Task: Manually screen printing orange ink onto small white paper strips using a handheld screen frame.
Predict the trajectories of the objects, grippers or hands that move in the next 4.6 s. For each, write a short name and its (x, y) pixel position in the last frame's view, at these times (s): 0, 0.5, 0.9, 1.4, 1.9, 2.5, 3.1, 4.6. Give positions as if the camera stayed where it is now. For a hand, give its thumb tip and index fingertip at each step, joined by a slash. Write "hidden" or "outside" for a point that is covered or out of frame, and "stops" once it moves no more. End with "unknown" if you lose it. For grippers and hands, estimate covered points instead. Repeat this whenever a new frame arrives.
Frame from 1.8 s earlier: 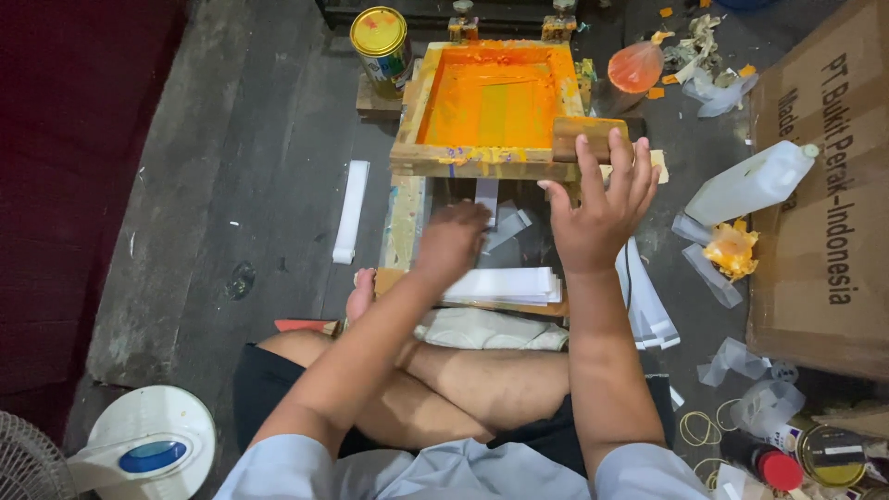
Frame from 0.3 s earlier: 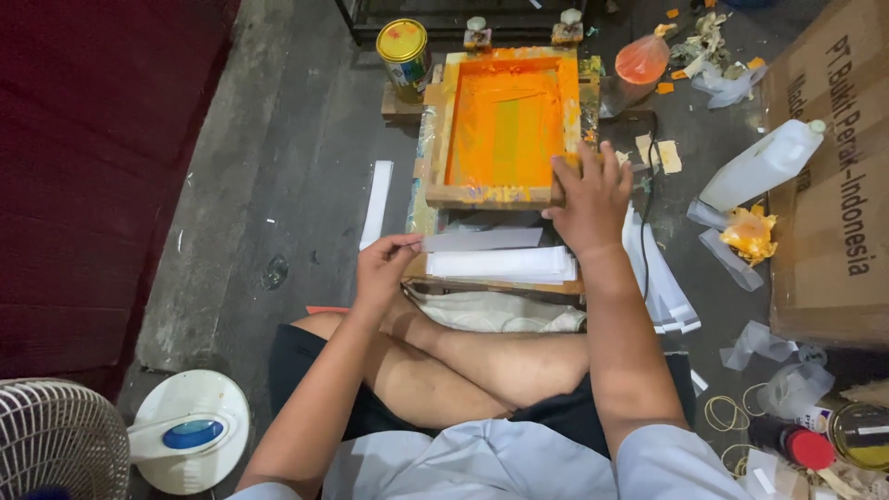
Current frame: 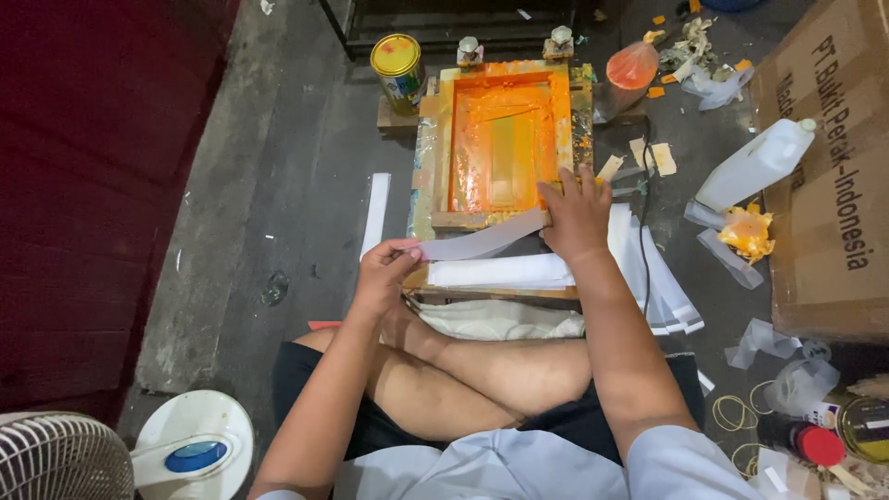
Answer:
translucent white paper strip: (483, 242) (485, 232) (486, 229) (482, 224) (475, 223) (478, 226) (478, 224) (472, 217)
wooden squeegee: (583, 197) (535, 182) stops
right hand: (546, 233)/(541, 187) (430, 270)/(446, 229) (436, 255)/(424, 242) (454, 234)/(447, 230) (501, 211)/(495, 206) (535, 203)/(521, 198) (536, 199)/(525, 190) (537, 195)/(523, 191)

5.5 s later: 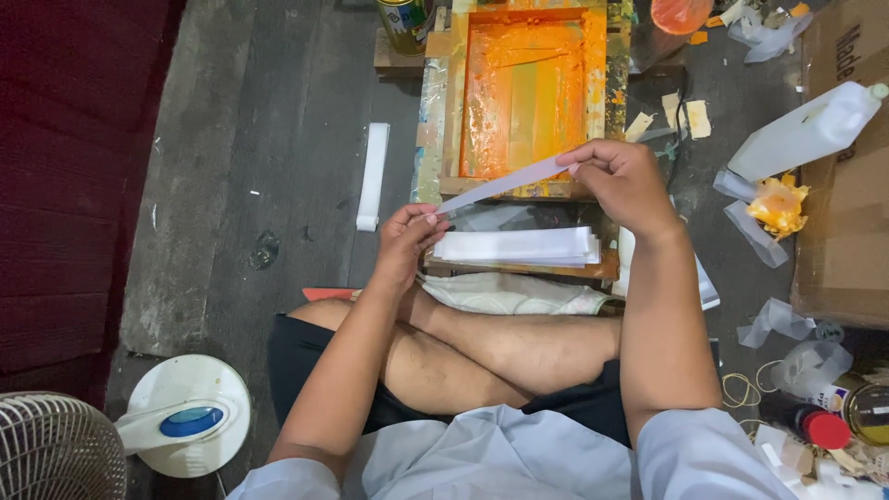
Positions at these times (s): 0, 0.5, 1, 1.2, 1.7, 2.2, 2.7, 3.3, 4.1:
translucent white paper strip: (500, 185) (506, 186) (507, 192) (498, 196) (495, 195) (501, 188) (506, 190) (508, 213) (510, 213)
left hand: (433, 218)/(432, 210) (434, 218)/(435, 216) (444, 228)/(439, 211) (443, 229)/(437, 211) (441, 232)/(436, 214) (436, 231)/(428, 220) (441, 233)/(434, 222) (447, 233)/(440, 224) (443, 227)/(427, 223)
right hand: (579, 170)/(564, 162) (571, 175)/(563, 169) (551, 178)/(559, 131) (531, 188)/(520, 139) (546, 166)/(521, 146) (551, 160)/(522, 152) (485, 204)/(472, 188) (449, 232)/(437, 208) (459, 220)/(446, 214)

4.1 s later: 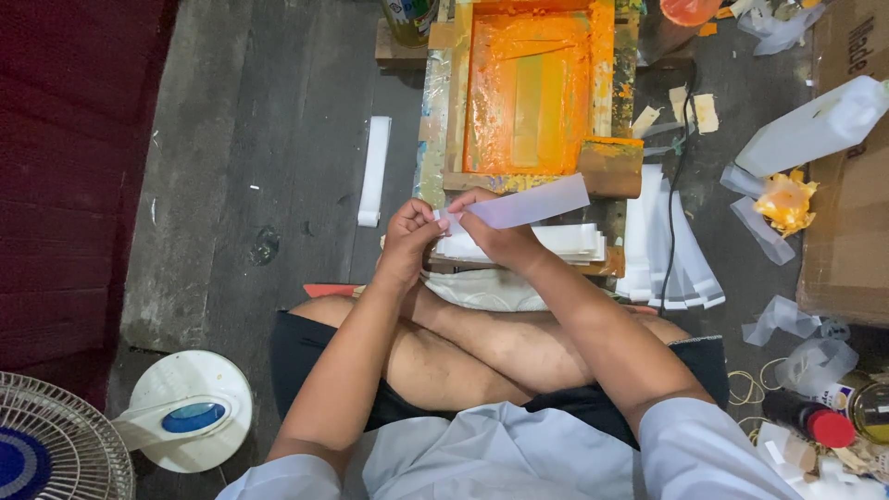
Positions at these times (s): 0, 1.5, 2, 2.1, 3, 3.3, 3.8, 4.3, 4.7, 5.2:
translucent white paper strip: (513, 208) (458, 199) (467, 191) (474, 192) (493, 189) (454, 185) (366, 170) (378, 173) (384, 169) (388, 173)
left hand: (445, 222)/(430, 218) (405, 208)/(388, 207) (409, 208)/(393, 207) (415, 207)/(400, 207) (430, 213)/(419, 208) (403, 226)/(405, 216) (370, 221)/(371, 205) (377, 222)/(384, 210) (381, 216)/(384, 208) (406, 227)/(398, 187)
right hand: (461, 215)/(449, 209) (484, 194)/(472, 187) (522, 175)/(511, 165) (532, 174)/(519, 165) (558, 173)/(554, 144) (502, 156)/(506, 137) (369, 129)/(362, 124) (394, 128)/(386, 131) (399, 139)/(391, 129) (393, 148)/(389, 126)

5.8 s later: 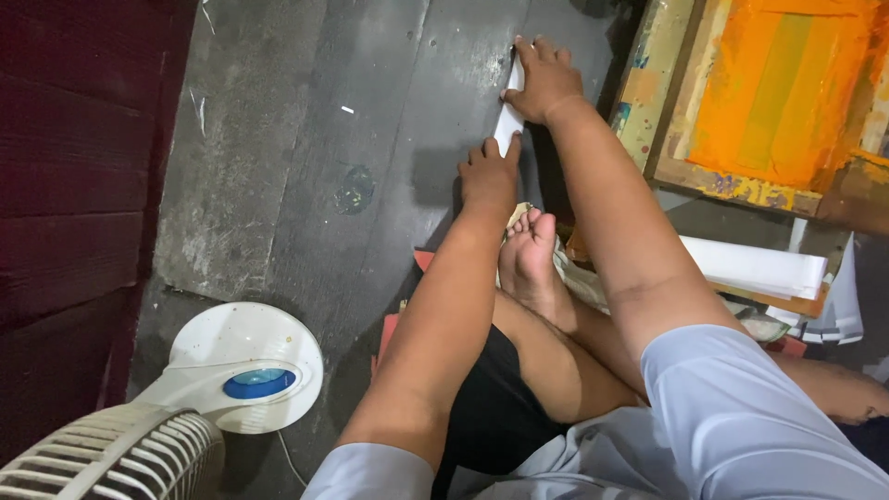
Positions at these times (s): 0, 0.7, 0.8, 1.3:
left hand: (501, 184)/(513, 132) (505, 176)/(515, 133) (506, 176)/(517, 135) (512, 171)/(513, 155)

